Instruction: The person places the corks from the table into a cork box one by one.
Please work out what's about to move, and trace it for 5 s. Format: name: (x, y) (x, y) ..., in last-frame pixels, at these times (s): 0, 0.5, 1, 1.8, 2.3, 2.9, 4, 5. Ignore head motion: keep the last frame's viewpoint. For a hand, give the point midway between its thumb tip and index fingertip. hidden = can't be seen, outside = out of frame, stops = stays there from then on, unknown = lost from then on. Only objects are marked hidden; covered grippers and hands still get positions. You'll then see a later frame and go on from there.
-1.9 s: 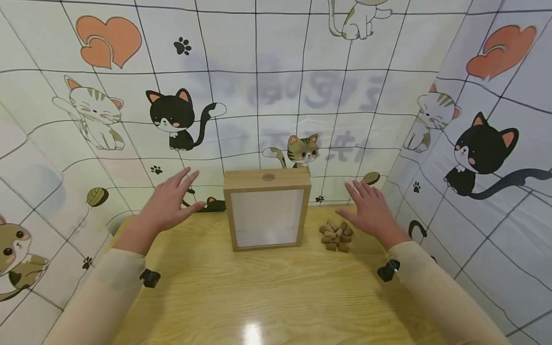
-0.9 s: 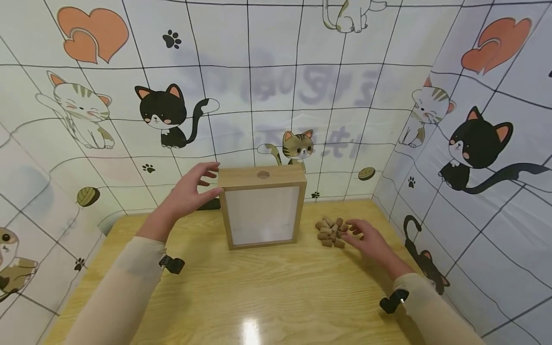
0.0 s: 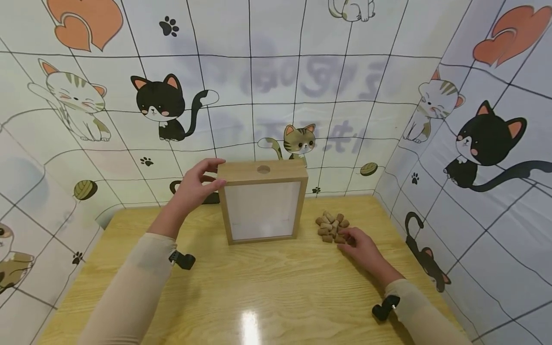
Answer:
small tan cork: (340, 240) (341, 238) (346, 227) (333, 185) (324, 166) (297, 157) (263, 168) (270, 224)
right hand: (342, 239) (345, 238) (348, 227) (337, 185) (331, 167) (304, 156) (269, 163) (287, 163)

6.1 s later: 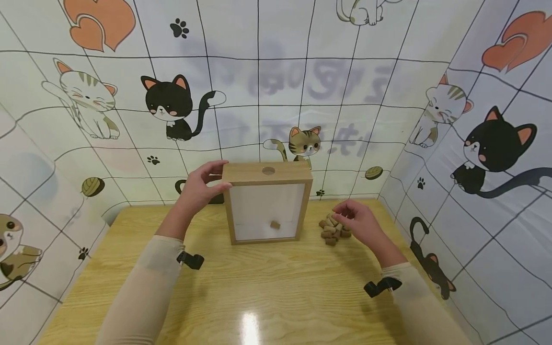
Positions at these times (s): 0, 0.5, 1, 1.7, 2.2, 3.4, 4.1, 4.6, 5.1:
small tan cork: (330, 241) (330, 241) (331, 241) (332, 246) (331, 239) (325, 199) (314, 172) (293, 162) (276, 162)
right hand: (336, 214) (335, 236) (331, 244) (332, 248) (330, 240) (326, 199) (316, 173) (296, 161) (277, 161)

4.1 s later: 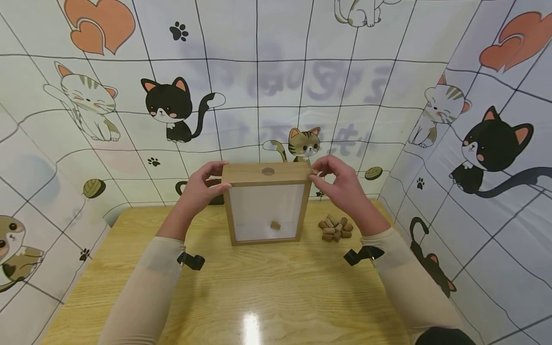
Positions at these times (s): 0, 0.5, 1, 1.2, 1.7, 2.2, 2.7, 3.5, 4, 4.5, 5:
small tan cork: (313, 172) (292, 163) (275, 163) (273, 164) (268, 171) (250, 225) stops
right hand: (315, 173) (295, 161) (276, 162) (273, 164) (272, 167) (278, 165) (318, 174) (331, 215) (332, 229) (330, 237) (330, 239)

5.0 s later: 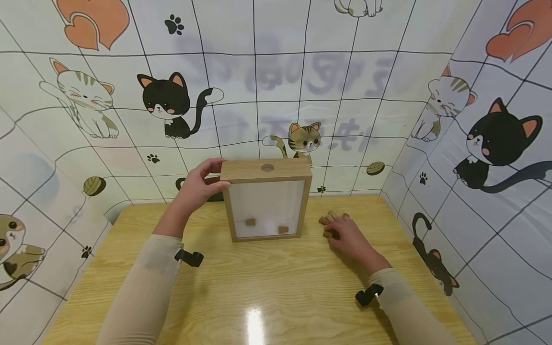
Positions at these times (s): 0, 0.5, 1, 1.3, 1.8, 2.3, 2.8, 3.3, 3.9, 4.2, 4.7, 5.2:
small tan cork: (328, 234) (327, 235) (327, 228) (326, 220) (325, 202) (325, 187) (318, 168) (300, 159) (277, 161) (272, 162) (266, 165) (265, 168)
right hand: (331, 235) (331, 237) (330, 229) (328, 221) (327, 204) (327, 188) (322, 171) (307, 161) (283, 161) (279, 162) (272, 163) (271, 166)

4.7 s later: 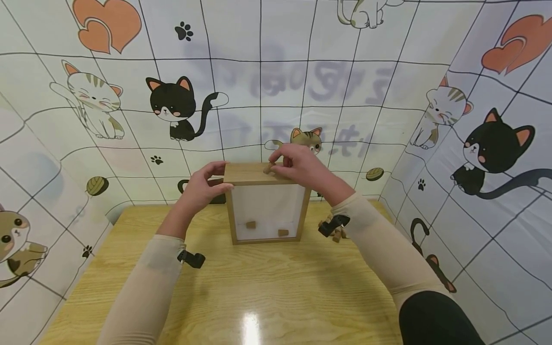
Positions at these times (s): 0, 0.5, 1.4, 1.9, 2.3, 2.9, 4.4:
small tan cork: (269, 168) (268, 170) (271, 230) stops
right hand: (275, 166) (274, 169) (295, 170) (330, 182) (341, 209) (341, 230) (340, 240)

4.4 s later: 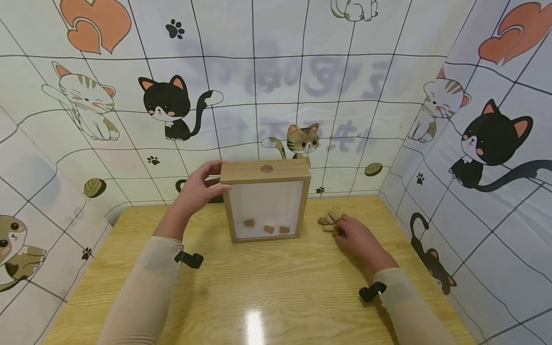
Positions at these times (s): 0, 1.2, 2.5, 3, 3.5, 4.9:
small tan cork: (336, 234) (334, 238) (318, 228) (317, 218) (316, 200) (277, 165)
right hand: (339, 237) (335, 242) (318, 232) (319, 221) (318, 203) (282, 165)

